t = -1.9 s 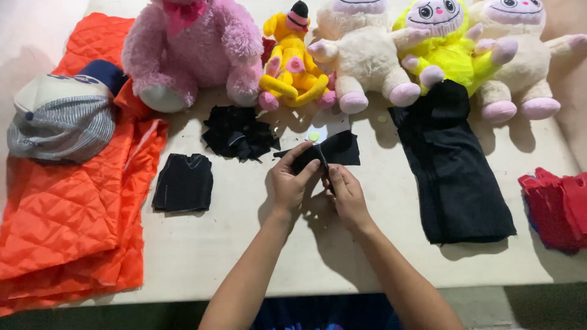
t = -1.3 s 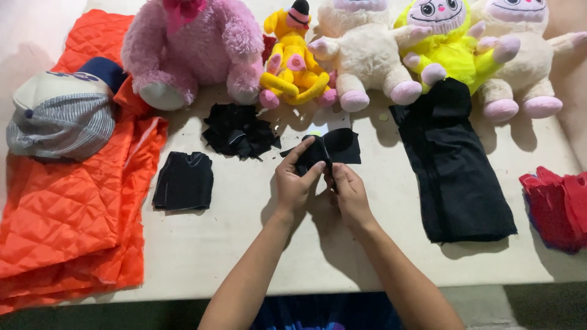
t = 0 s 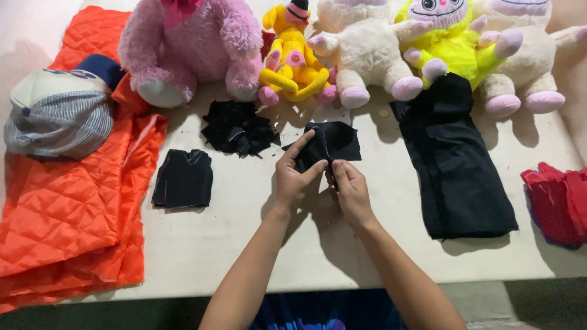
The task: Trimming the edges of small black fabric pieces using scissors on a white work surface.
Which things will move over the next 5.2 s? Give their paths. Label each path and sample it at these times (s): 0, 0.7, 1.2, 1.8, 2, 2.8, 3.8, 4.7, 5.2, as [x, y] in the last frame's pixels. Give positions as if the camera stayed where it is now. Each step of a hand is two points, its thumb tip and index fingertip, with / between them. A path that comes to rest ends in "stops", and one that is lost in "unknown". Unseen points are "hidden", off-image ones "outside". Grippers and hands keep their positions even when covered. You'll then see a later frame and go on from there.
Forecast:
small red-handled thread snips: [330, 170] [324, 172] [342, 175] [346, 170] [357, 166] [355, 162] [345, 155] [331, 173] [329, 172]
chalk-marked black fabric piece: [322, 147] [320, 145] [314, 145] [311, 150] [319, 161] [315, 159] [301, 156] [310, 157] [311, 157]
left hand: [325, 161]/[308, 130] [316, 158]/[301, 128] [306, 152]/[294, 126] [306, 149]/[295, 127] [317, 157]/[313, 148] [310, 149]/[293, 127] [302, 152]/[286, 127] [319, 163]/[294, 124] [319, 162]/[297, 125]
right hand: [337, 162]/[325, 171] [330, 166]/[316, 171] [348, 158]/[325, 155] [347, 161]/[329, 152] [354, 158]/[338, 151] [346, 162]/[339, 144] [337, 163]/[342, 149] [335, 165]/[330, 188] [335, 164]/[333, 190]

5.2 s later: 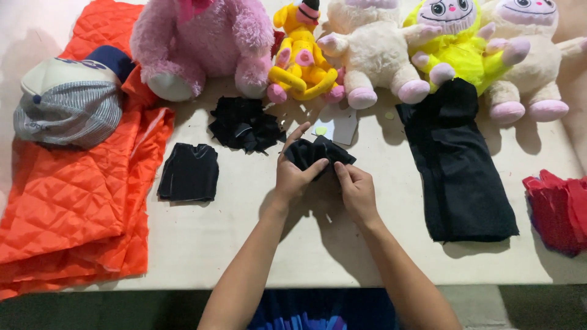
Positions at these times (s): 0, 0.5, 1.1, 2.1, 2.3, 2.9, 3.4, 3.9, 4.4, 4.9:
small red-handled thread snips: [334, 171] [335, 170] [337, 170] [339, 169] [339, 169] [338, 169] [333, 172] [332, 173] [347, 166] [363, 154]
chalk-marked black fabric piece: [317, 154] [318, 154] [322, 154] [326, 156] [326, 156] [326, 157] [327, 161] [329, 162] [316, 156] [327, 154]
left hand: [326, 160]/[306, 122] [327, 161]/[306, 121] [332, 166]/[311, 121] [336, 175]/[319, 121] [338, 176]/[320, 121] [338, 181]/[324, 125] [338, 189]/[329, 130] [338, 194]/[331, 131] [323, 179]/[308, 121] [331, 152]/[326, 129]
right hand: [341, 162]/[337, 188] [342, 162]/[337, 184] [342, 159]/[333, 179] [343, 160]/[337, 182] [341, 159]/[338, 183] [341, 160]/[338, 185] [340, 164]/[337, 186] [336, 165]/[334, 185] [348, 157]/[339, 170] [345, 152]/[347, 162]

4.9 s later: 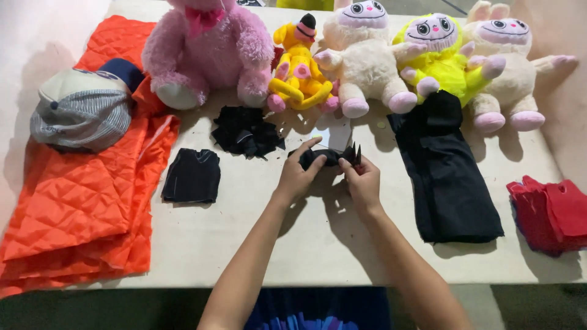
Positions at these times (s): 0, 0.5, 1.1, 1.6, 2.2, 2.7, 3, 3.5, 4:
small red-handled thread snips: [356, 159] [361, 165] [368, 158] [347, 170] [336, 171] stops
left hand: [326, 157]/[321, 136] [324, 163]/[317, 132] [316, 157]/[323, 142] [322, 161]/[316, 138] [325, 167]/[323, 140] [330, 174]/[329, 144] [329, 173]/[328, 142] [332, 178]/[331, 145] [335, 184]/[336, 148]
right hand: [339, 157]/[341, 166] [345, 159]/[349, 170] [355, 156]/[357, 154] [342, 167]/[337, 161] [339, 164]/[340, 188] [338, 165]/[338, 187] stops

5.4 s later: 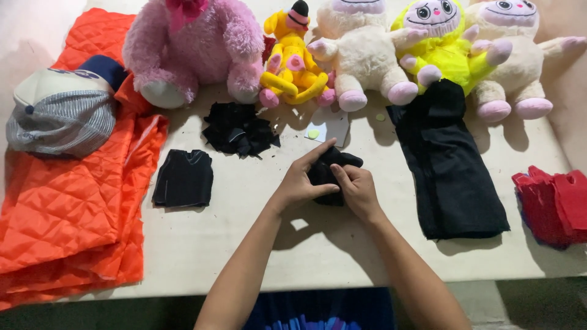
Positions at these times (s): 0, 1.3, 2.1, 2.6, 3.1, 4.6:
small red-handled thread snips: [332, 171] [331, 171] [350, 163] [355, 171] [379, 162] [356, 148]
chalk-marked black fabric piece: [329, 171] [329, 176] [330, 183] [333, 188] [360, 186] [318, 165]
left hand: [338, 188]/[335, 136] [339, 195]/[334, 136] [325, 175]/[324, 138] [310, 147]/[319, 149] [335, 176]/[335, 167] [316, 150]/[322, 158]
right hand: [337, 164]/[338, 186] [336, 166]/[338, 186] [335, 172]/[333, 168] [348, 185]/[341, 178] [364, 176]/[355, 168] [352, 143]/[338, 137]

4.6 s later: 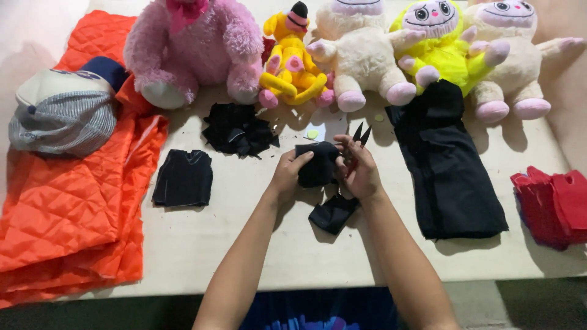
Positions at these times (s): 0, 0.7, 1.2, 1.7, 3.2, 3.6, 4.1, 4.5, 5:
small red-handled thread snips: [355, 147] [343, 152] [320, 158] [324, 159] [326, 157] [326, 159] [330, 154] [336, 151] [338, 148]
chalk-marked black fabric piece: [317, 164] [305, 157] [291, 145] [297, 146] [298, 146] [300, 147] [298, 151] [304, 155] [306, 156]
left hand: [315, 149]/[321, 156] [308, 144]/[308, 143] [312, 147]/[298, 139] [318, 149]/[305, 138] [318, 152]/[304, 140] [322, 153]/[308, 141] [305, 139]/[303, 141] [306, 141]/[307, 145] [301, 139]/[305, 143]
right hand: [351, 142]/[337, 136] [354, 140]/[324, 141] [323, 151]/[313, 156] [328, 151]/[316, 154] [328, 148]/[318, 153] [328, 151]/[318, 156] [318, 159]/[321, 155] [325, 156]/[326, 155] [329, 153]/[329, 156]

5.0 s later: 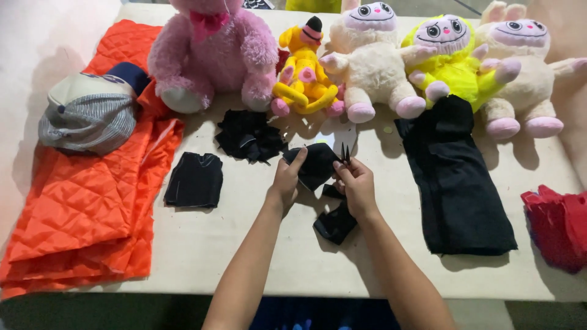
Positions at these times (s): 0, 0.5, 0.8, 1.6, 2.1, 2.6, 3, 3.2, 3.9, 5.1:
chalk-marked black fabric piece: [314, 165] [313, 163] [314, 162] [307, 153] [305, 146] [311, 152] [310, 158] [305, 156] [322, 181] [326, 172]
left hand: [310, 149]/[313, 153] [303, 145]/[311, 148] [302, 142]/[311, 145] [288, 140]/[303, 135] [276, 140]/[301, 131] [300, 145]/[309, 135] [310, 146]/[306, 146] [304, 143]/[298, 145] [330, 164]/[331, 159] [324, 156]/[321, 150]
right hand: [336, 164]/[336, 166] [335, 163]/[333, 167] [337, 164]/[336, 166] [339, 155]/[335, 164] [334, 161]/[332, 157] [331, 160]/[334, 157] [332, 167]/[333, 160] [326, 170]/[327, 163] [335, 163]/[337, 156] [336, 161]/[338, 157]

